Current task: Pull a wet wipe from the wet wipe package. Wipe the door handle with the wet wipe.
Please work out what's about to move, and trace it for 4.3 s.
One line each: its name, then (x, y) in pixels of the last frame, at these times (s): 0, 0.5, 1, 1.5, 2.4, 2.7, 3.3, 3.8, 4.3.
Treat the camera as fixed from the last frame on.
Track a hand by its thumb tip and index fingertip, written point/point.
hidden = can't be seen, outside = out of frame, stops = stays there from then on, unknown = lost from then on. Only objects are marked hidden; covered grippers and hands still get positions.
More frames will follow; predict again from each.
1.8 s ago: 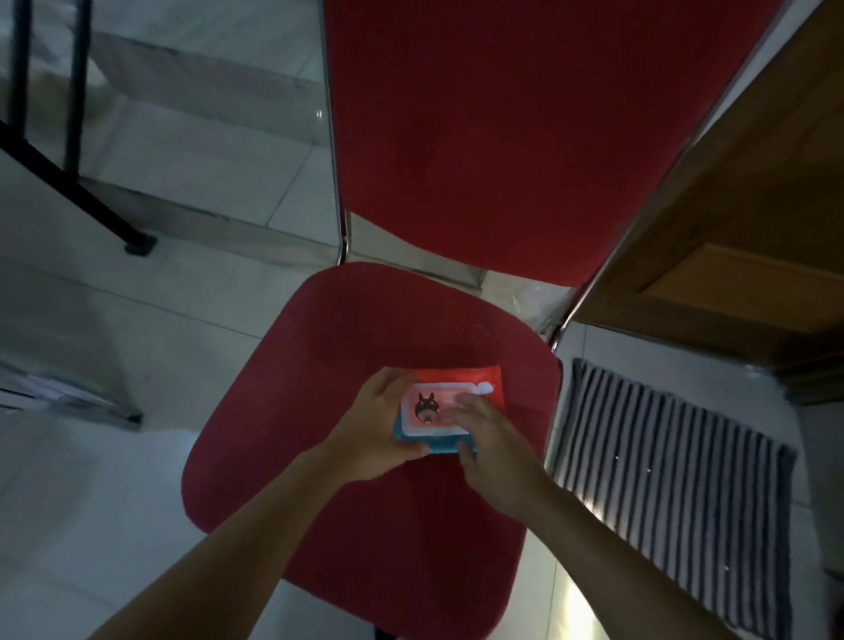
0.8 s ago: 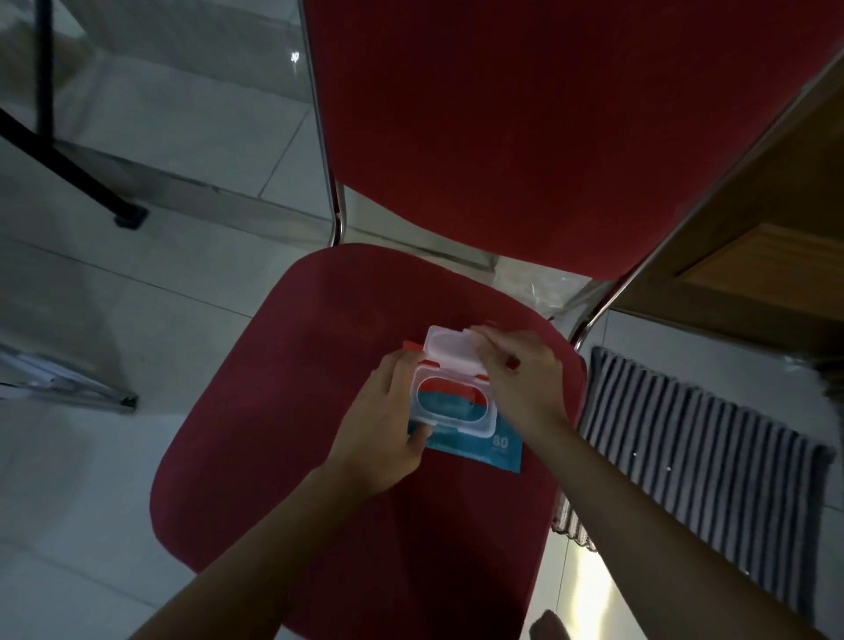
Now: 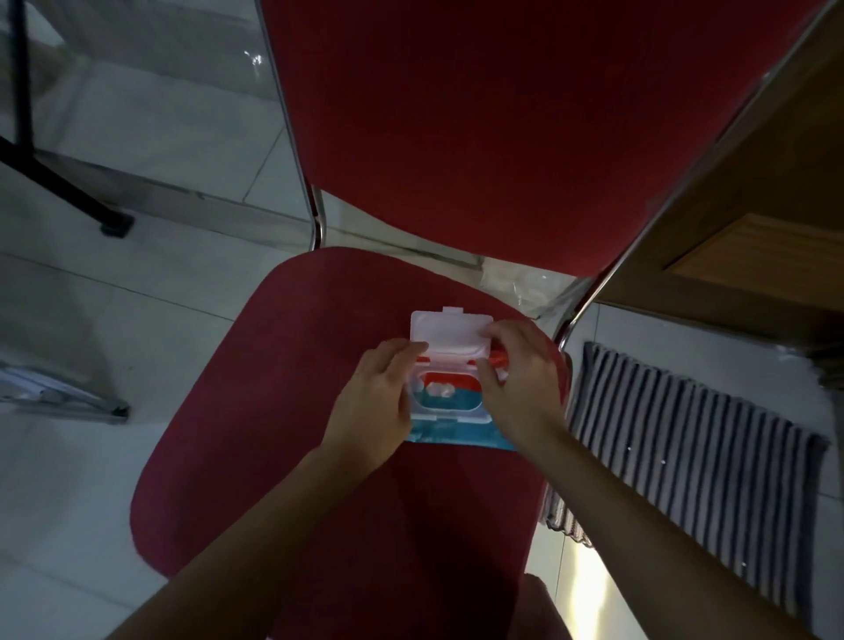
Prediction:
white wet wipe: hidden hidden (445, 382) (483, 368) (518, 429) (511, 458) (516, 461) outside hidden
left hand: (406, 378)/(426, 335) (403, 380)/(419, 332) (404, 376)/(419, 328) (410, 378)/(409, 332) (453, 463)/(445, 388) (427, 440)/(410, 389) (466, 477)/(459, 397) outside unknown
right hand: (485, 357)/(480, 330) (438, 382)/(440, 389) (433, 385)/(438, 373) (484, 336)/(482, 346) (517, 403)/(477, 366) (509, 419)/(478, 382) (521, 430)/(504, 387) outside unknown

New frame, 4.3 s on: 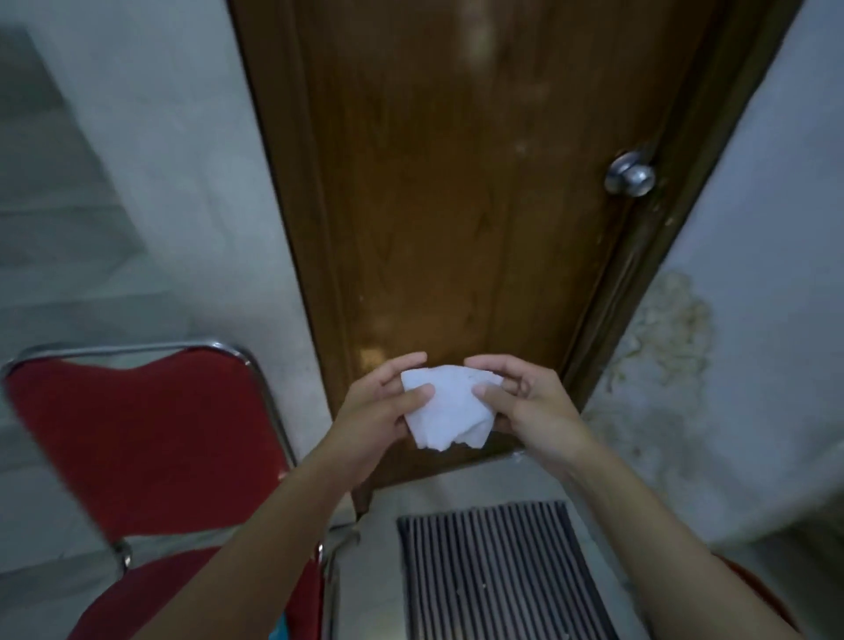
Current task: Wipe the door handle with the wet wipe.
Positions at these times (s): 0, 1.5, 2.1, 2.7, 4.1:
white wet wipe: (450, 405) (643, 173) (640, 185) (663, 180) (648, 197)
left hand: (435, 388)/(431, 357) (625, 154)/(631, 145) (629, 184)/(629, 145) stops
right hand: (471, 385)/(464, 364) (647, 175)/(642, 163) (649, 198)/(643, 169) (670, 174)/(660, 164) (652, 189)/(644, 163)

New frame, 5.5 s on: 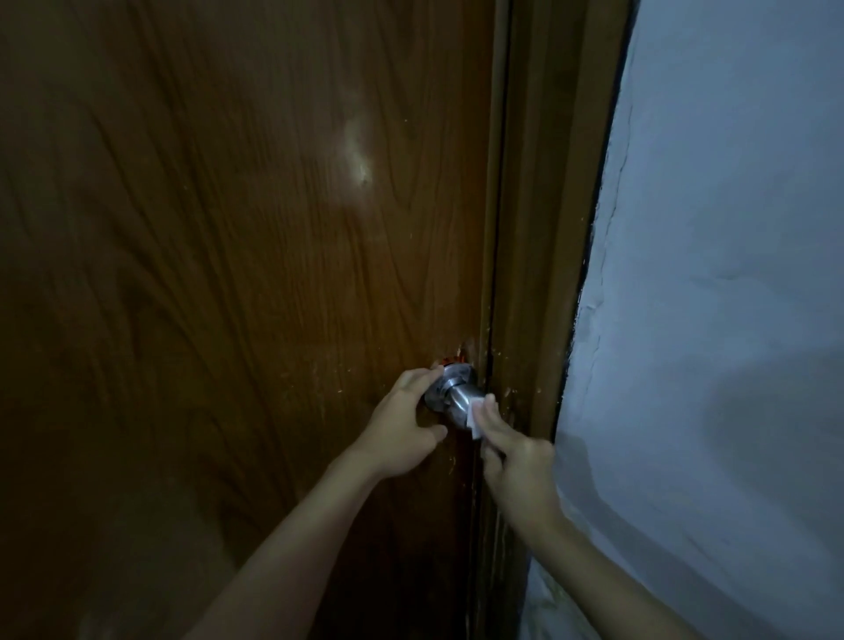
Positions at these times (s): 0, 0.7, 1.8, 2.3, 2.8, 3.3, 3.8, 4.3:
white wet wipe: (476, 418) (461, 450) (467, 454) (459, 412) (471, 388) (482, 393) (472, 400) (475, 432)
left hand: (446, 425)/(442, 362) (442, 427)/(442, 364) (436, 427)/(444, 363) (464, 419)/(460, 396) (460, 412)/(474, 385) (479, 418)/(487, 388) (479, 411)/(461, 384) (477, 418)/(470, 444)
right hand: (484, 444)/(477, 397) (468, 434)/(469, 419) (470, 430)/(467, 419) (475, 399)/(467, 383) (497, 404)/(480, 372) (496, 414)/(481, 378) (503, 414)/(477, 379) (497, 414)/(468, 377)

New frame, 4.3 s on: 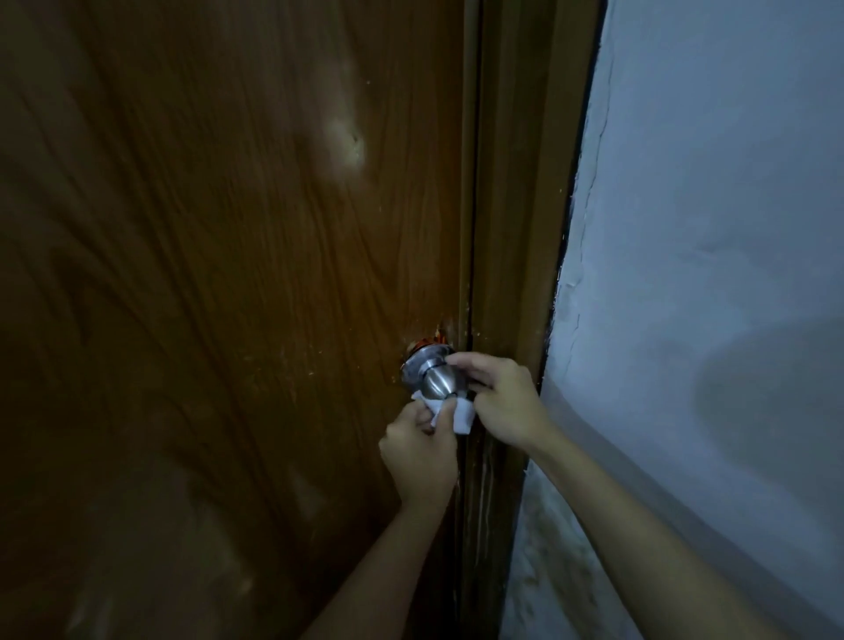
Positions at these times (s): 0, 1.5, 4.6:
white wet wipe: (451, 414) (450, 418) (410, 367)
left hand: (454, 400)/(445, 427) (448, 411)/(429, 375) (378, 453)/(401, 366)
right hand: (475, 396)/(446, 359) (483, 396)/(459, 344) (431, 383)/(443, 371)

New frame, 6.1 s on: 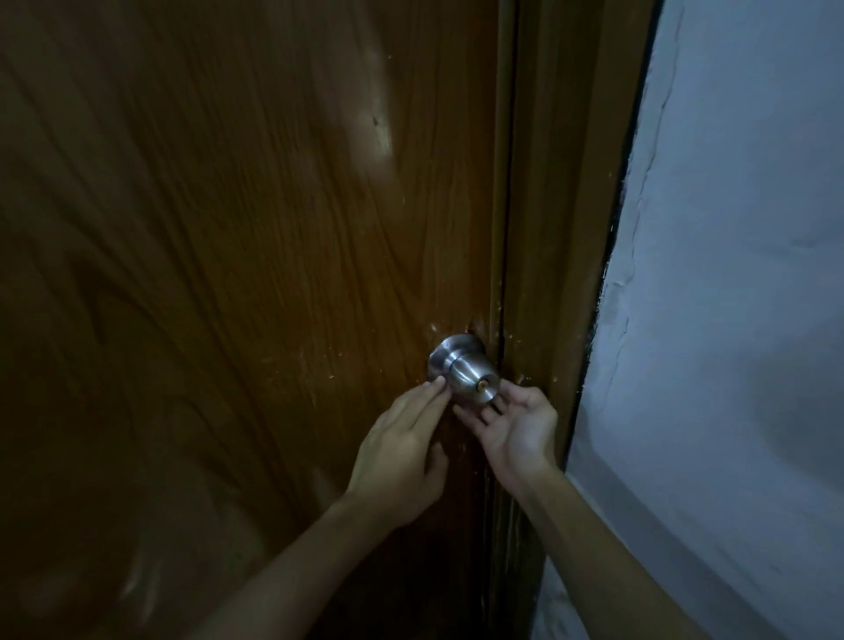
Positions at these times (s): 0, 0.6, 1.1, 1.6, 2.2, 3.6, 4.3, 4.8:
white wet wipe: hidden (474, 342) (462, 344) (452, 334) (487, 352) (491, 387) (458, 438) (455, 399)
left hand: (441, 442)/(451, 376) (445, 423)/(442, 343) (445, 422)/(423, 329) (424, 411)/(399, 332) (445, 415)/(425, 342) (447, 417)/(435, 356) (445, 427)/(441, 423) (441, 380)/(449, 382)
right hand: (504, 385)/(473, 372) (477, 344)/(451, 356) (454, 355)/(452, 349) (432, 372)/(425, 365) (510, 343)/(508, 334) (498, 379)/(496, 370) (483, 447)/(474, 436) (489, 382)/(471, 390)

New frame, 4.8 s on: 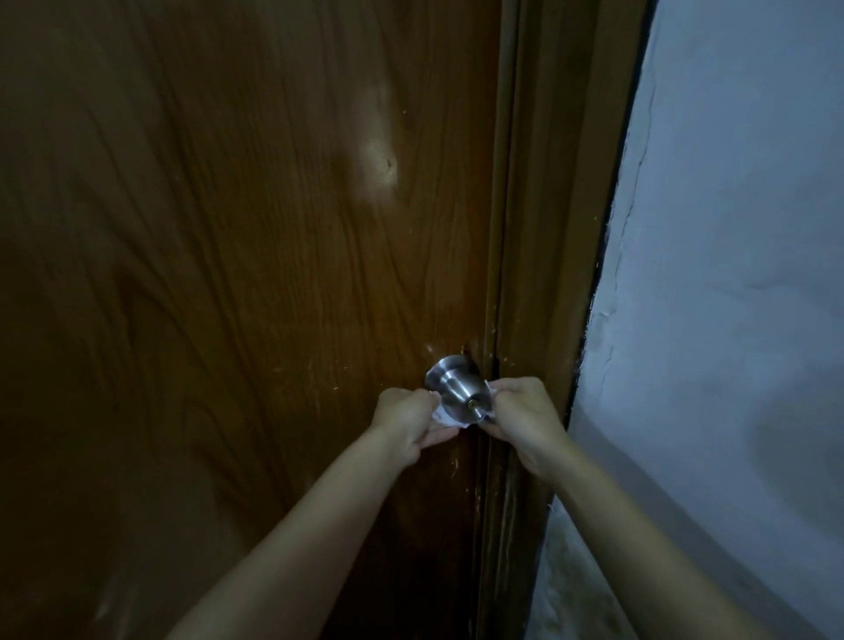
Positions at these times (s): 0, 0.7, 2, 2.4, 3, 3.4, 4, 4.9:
white wet wipe: (451, 417) (440, 399) (476, 408) (450, 440) (437, 424) (438, 428) (460, 475) (454, 387)
brown wooden door with metal knob: (251, 307) (251, 307) (251, 307) (251, 307) (219, 289) (241, 294) (248, 319) (248, 301)
left hand: (439, 398)/(446, 401) (430, 381)/(445, 385) (466, 432)/(469, 417) (448, 438)/(448, 432) (436, 410)/(416, 349) (438, 424)/(433, 363) (463, 467)/(464, 404) (450, 396)/(459, 370)
right hand: (484, 403)/(467, 409) (469, 397)/(458, 396) (482, 431)/(475, 413) (459, 445)/(452, 433) (433, 389)/(430, 349) (440, 397)/(442, 359) (458, 442)/(470, 396) (485, 388)/(479, 371)

